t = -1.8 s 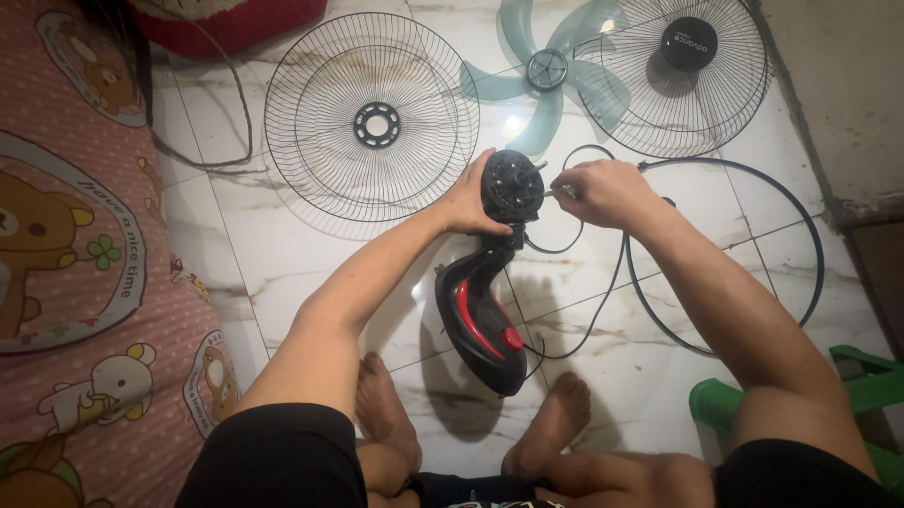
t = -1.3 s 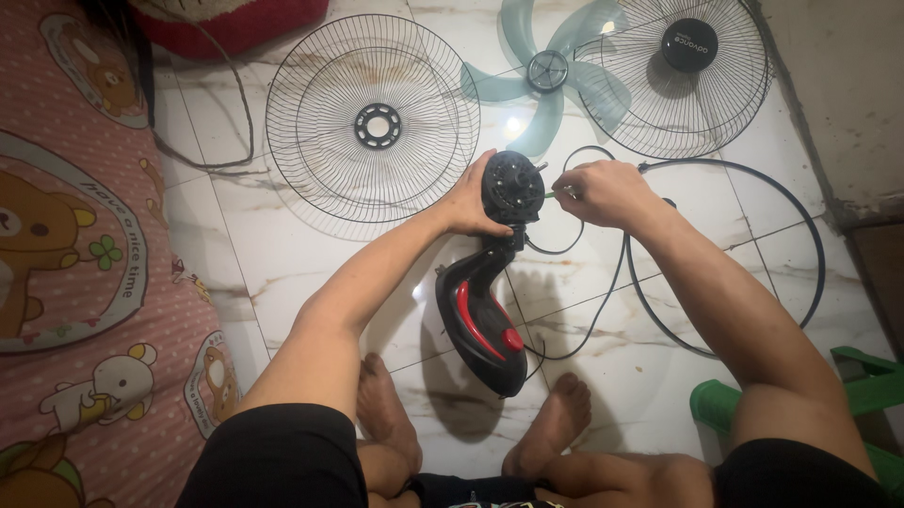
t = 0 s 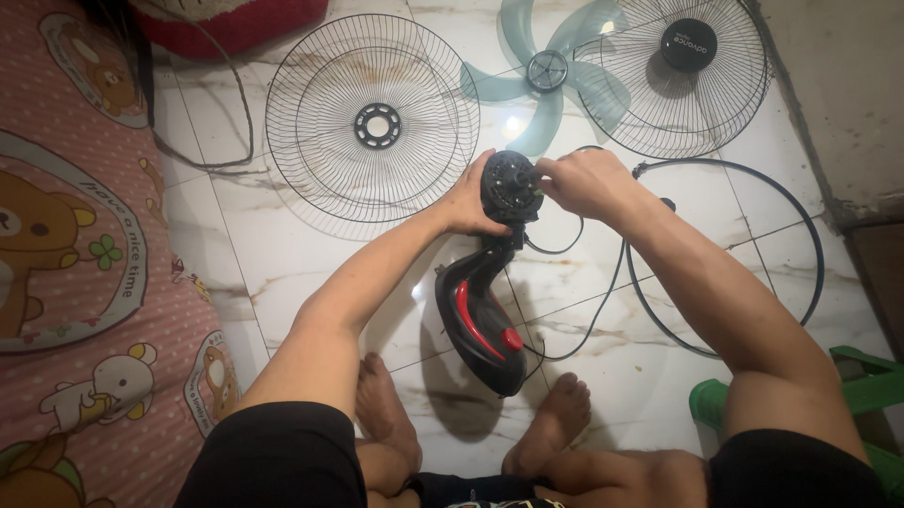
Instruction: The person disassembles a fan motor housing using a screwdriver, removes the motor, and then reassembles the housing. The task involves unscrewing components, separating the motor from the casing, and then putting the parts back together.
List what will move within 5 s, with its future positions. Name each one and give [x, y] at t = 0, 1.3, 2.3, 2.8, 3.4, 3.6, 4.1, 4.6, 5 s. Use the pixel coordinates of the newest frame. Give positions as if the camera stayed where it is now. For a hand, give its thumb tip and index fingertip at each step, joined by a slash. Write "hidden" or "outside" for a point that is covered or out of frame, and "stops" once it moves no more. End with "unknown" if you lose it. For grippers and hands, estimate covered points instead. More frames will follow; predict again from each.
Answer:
green-handled screwdriver: [547, 181] [547, 183] [520, 207] [520, 209] [534, 204] [541, 207] [578, 197] [563, 198] [578, 181]
right hand: [542, 188]/[542, 179] [558, 183]/[553, 176] [525, 212]/[527, 202] [524, 215]/[526, 201] [528, 213]/[526, 201] [536, 220]/[536, 205] [574, 209]/[577, 201] [562, 206]/[563, 201] [573, 195]/[586, 179]

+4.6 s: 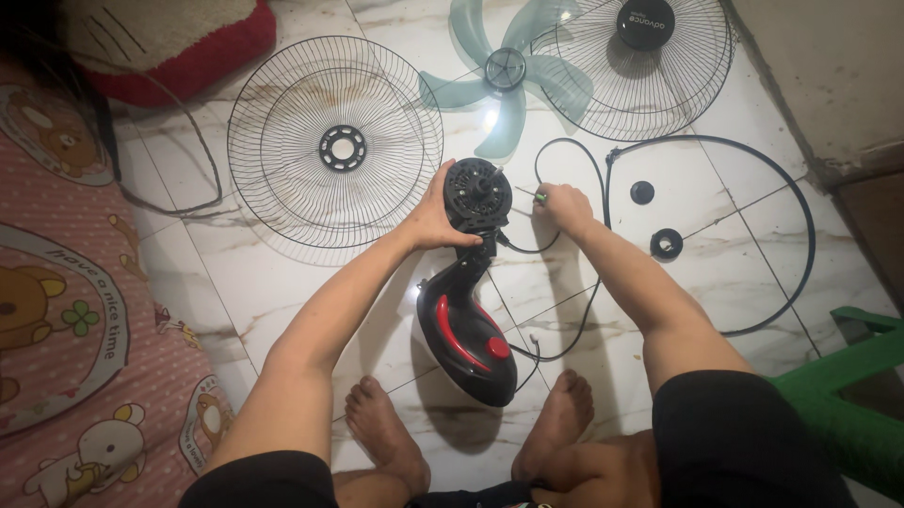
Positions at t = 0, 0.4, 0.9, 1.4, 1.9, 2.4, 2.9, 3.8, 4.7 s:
green-handled screwdriver: [538, 196] [551, 178] [528, 179] [525, 177] [525, 176] [522, 174] [514, 172] stops
right hand: [537, 205]/[539, 199] [546, 193]/[558, 174] [536, 181]/[538, 175] [531, 174]/[533, 170] [528, 175]/[529, 171] [514, 165]/[540, 172] [515, 169]/[534, 169] [522, 177]/[514, 164] [514, 163]/[514, 142]

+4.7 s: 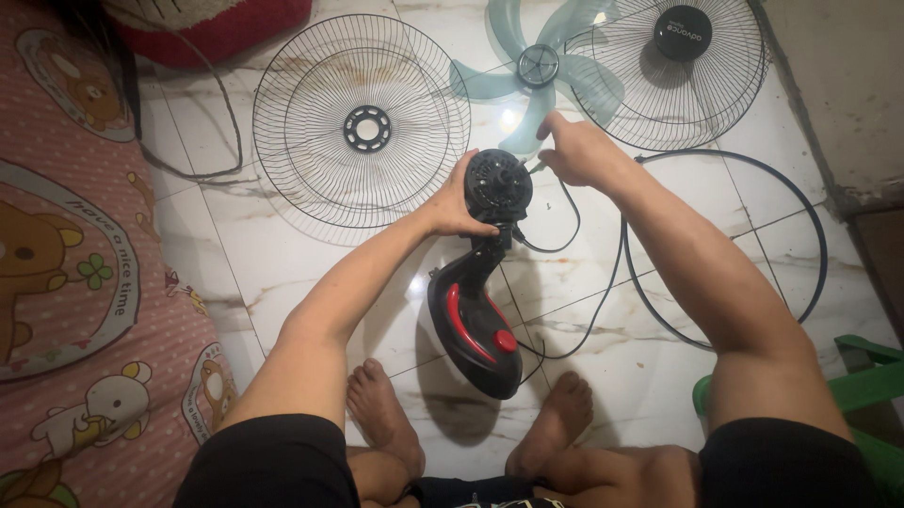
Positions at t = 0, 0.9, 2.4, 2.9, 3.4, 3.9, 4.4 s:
right hand: [545, 155]/[546, 134] [533, 146]/[567, 155] [537, 173]/[547, 156] [540, 156]/[541, 128] [542, 151]/[540, 127] [539, 145]/[542, 132] [536, 155]/[563, 167]

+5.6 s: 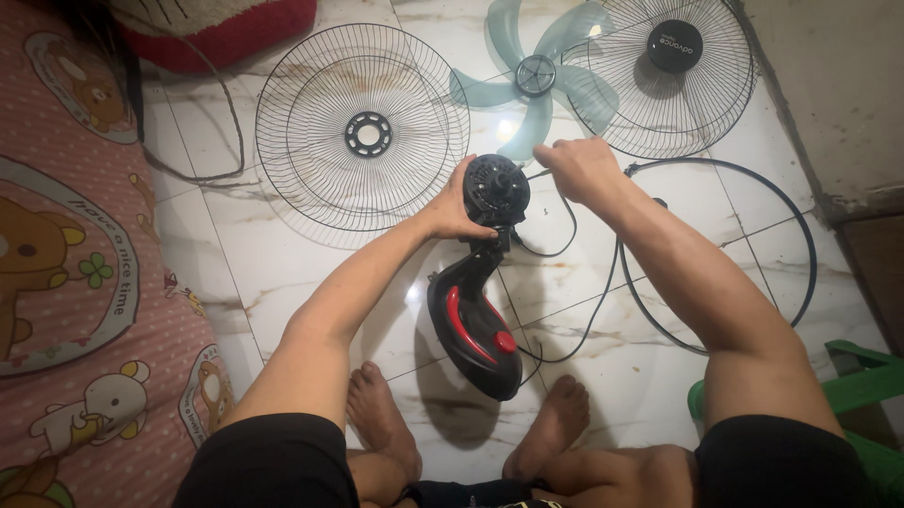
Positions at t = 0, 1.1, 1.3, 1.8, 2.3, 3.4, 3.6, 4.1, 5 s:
green-handled screwdriver: [547, 171] [528, 159] [527, 157] [532, 159] [531, 162] [543, 176] [543, 176] [536, 169] [538, 170]
right hand: [562, 166]/[551, 160] [521, 183]/[530, 182] [519, 183]/[532, 186] [519, 182]/[521, 182] [519, 183]/[521, 185] [544, 177]/[553, 172] [544, 177]/[552, 171] [547, 162]/[532, 157] [547, 162]/[550, 157]

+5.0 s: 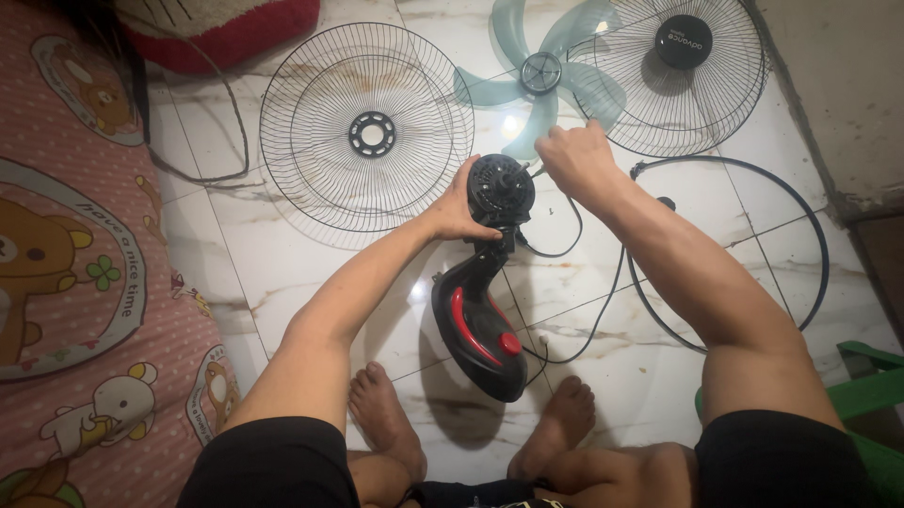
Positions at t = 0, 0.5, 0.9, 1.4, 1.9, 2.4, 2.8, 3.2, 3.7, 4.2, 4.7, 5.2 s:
green-handled screwdriver: [542, 169] [548, 154] [532, 157] [531, 160] [532, 160] [533, 160] [541, 155] [564, 184] [555, 191] [566, 148] [545, 169] [540, 169]
left hand: [494, 237]/[473, 154] [495, 236]/[473, 153] [495, 237]/[475, 154] [496, 237]/[475, 153] [494, 236]/[473, 152] [494, 235]/[473, 151] [494, 235]/[474, 151] [494, 235]/[472, 151] [495, 236]/[474, 151] [492, 241]/[483, 156] [494, 250]/[490, 160] [495, 250]/[489, 163]
right hand: [552, 162]/[554, 156] [535, 182]/[540, 181] [525, 183]/[537, 181] [524, 181]/[534, 186] [524, 181]/[534, 186] [523, 182]/[528, 187] [532, 179]/[542, 177] [559, 203]/[566, 199] [549, 209]/[557, 205] [576, 156]/[580, 156] [546, 165]/[558, 160] [540, 166]/[553, 162]

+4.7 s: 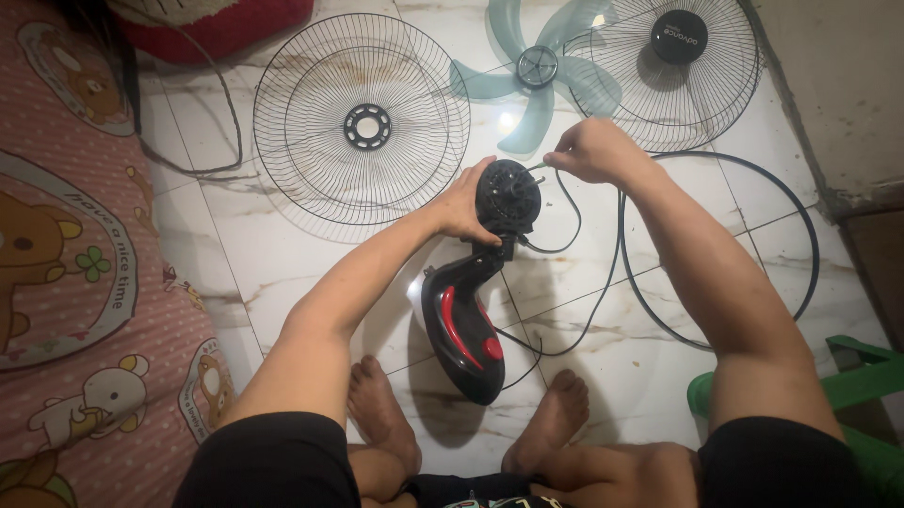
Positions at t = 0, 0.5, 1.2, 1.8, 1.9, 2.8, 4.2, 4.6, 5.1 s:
green-handled screwdriver: [547, 164] [542, 164] [545, 161] [542, 158] [540, 158] [523, 153] [511, 159] [534, 130] [555, 186]
right hand: [548, 160]/[560, 155] [542, 161]/[555, 157] [535, 151]/[568, 160] [536, 150]/[556, 153] [544, 156]/[554, 154] [529, 170]/[524, 164] [522, 179]/[522, 171] [539, 155]/[541, 147] [550, 200]/[558, 193]

